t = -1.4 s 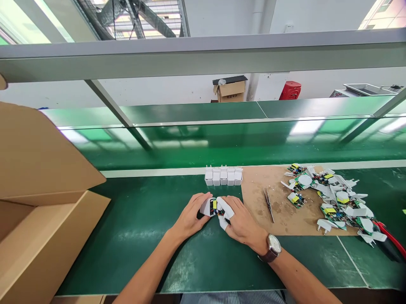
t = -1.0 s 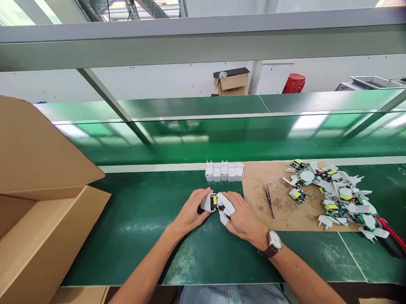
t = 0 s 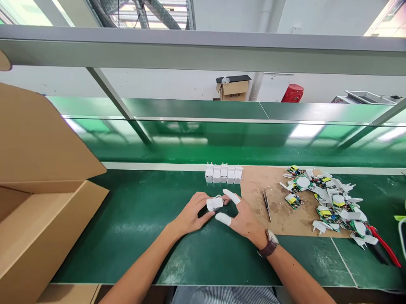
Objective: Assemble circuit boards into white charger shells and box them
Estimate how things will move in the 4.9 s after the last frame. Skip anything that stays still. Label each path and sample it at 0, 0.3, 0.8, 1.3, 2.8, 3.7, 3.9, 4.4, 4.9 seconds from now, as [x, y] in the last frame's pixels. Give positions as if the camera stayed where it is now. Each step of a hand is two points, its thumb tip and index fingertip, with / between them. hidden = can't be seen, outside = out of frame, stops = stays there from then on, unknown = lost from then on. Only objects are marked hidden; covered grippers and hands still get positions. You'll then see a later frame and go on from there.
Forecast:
left hand: [212, 213]/[215, 201] [206, 202]/[208, 186] [207, 208]/[200, 182] [208, 213]/[200, 183] [211, 211]/[206, 189] [209, 205]/[205, 188] [209, 205]/[205, 188] [214, 215]/[207, 198] [214, 216]/[207, 197]
right hand: [219, 211]/[222, 191] [219, 210]/[215, 197] [220, 209]/[214, 197] [220, 208]/[212, 197] [221, 209]/[211, 199] [217, 209]/[214, 197] [218, 208]/[211, 200] [217, 202]/[209, 208] [218, 202]/[209, 206]

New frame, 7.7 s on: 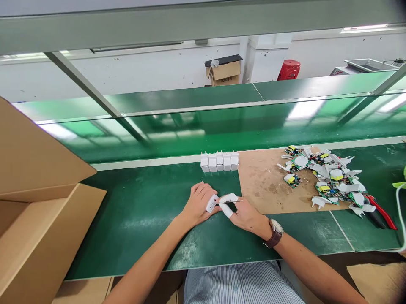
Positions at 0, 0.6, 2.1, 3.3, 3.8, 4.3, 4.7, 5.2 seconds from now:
white charger shell: [212, 203] [212, 203] [201, 202] [209, 190] [215, 187] [213, 193] stops
metal tweezers: [229, 202] [231, 211] [258, 195] [258, 191] stops
left hand: [219, 203]/[217, 196] [218, 203]/[218, 196] [216, 216]/[206, 189] [207, 201]/[199, 181] [209, 196]/[201, 175] [213, 201]/[206, 182] [212, 201]/[204, 182] [211, 202]/[202, 183]
right hand: [224, 205]/[218, 206] [224, 211]/[217, 210] [260, 190]/[247, 185] [209, 196]/[209, 185] [220, 193]/[212, 185] [217, 189]/[210, 186] [216, 190]/[209, 191] [215, 191]/[209, 191]

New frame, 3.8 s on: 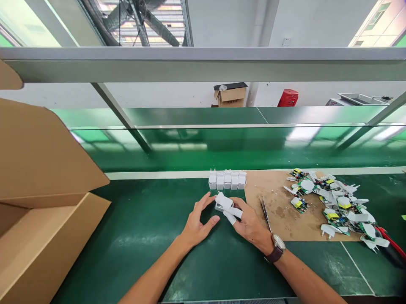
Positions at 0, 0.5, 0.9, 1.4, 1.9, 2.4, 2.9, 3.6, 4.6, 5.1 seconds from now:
white charger shell: [223, 206] [222, 213] [222, 213] [221, 214] [221, 215] [222, 216] [222, 216] [222, 213] [223, 216] [221, 218]
left hand: [217, 216]/[210, 193] [221, 221]/[216, 200] [220, 221]/[215, 201] [219, 222]/[214, 201] [219, 224]/[214, 202] [219, 225]/[215, 202] [219, 225]/[215, 202] [223, 224]/[215, 201] [222, 225]/[217, 203] [225, 223]/[223, 203]
right hand: [228, 213]/[221, 204] [226, 209]/[219, 205] [225, 210]/[218, 209] stops

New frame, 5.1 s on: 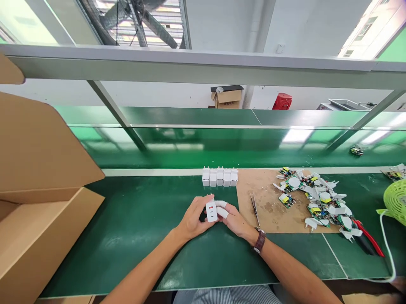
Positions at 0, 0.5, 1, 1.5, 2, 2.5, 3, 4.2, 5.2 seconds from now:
white charger shell: [212, 211] [208, 215] [206, 217] [208, 219] [208, 219] [209, 219] [211, 220] [196, 218] [213, 203]
metal tweezers: [255, 209] [255, 213] [251, 210] [234, 223] [229, 222] [228, 226] [228, 223] [241, 213] [249, 209]
left hand: [215, 217]/[213, 197] [208, 218]/[216, 207] [213, 218]/[213, 208] [218, 224]/[215, 212] [217, 221]/[214, 214] [216, 221]/[215, 213] [217, 222]/[215, 214] [211, 235]/[203, 205] [206, 204]/[208, 194]
right hand: [214, 208]/[208, 205] [261, 212]/[244, 204] [251, 215]/[243, 210] [228, 224]/[223, 223] [218, 223]/[213, 223] [218, 225]/[212, 226] [219, 225]/[214, 229] [242, 209]/[230, 205] [214, 210]/[213, 197]

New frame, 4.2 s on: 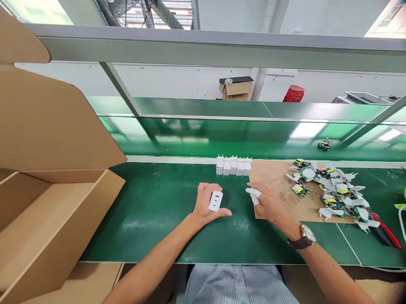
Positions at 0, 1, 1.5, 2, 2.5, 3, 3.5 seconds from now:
white charger shell: [216, 201] [229, 189] [227, 194] [228, 194] [230, 196] [214, 181] [214, 163]
metal tweezers: [255, 201] [263, 197] stops
left hand: [231, 216]/[221, 190] [223, 190]/[224, 181] [223, 194]/[221, 194] [228, 198]/[231, 193] [230, 200]/[231, 198] [216, 186]/[213, 181] [218, 170]/[214, 158]
right hand: [258, 196]/[245, 192] [230, 196]/[230, 183] [222, 205]/[224, 195] [223, 210]/[224, 188] [225, 209]/[225, 182] [224, 209]/[225, 184] [240, 190]/[244, 173]

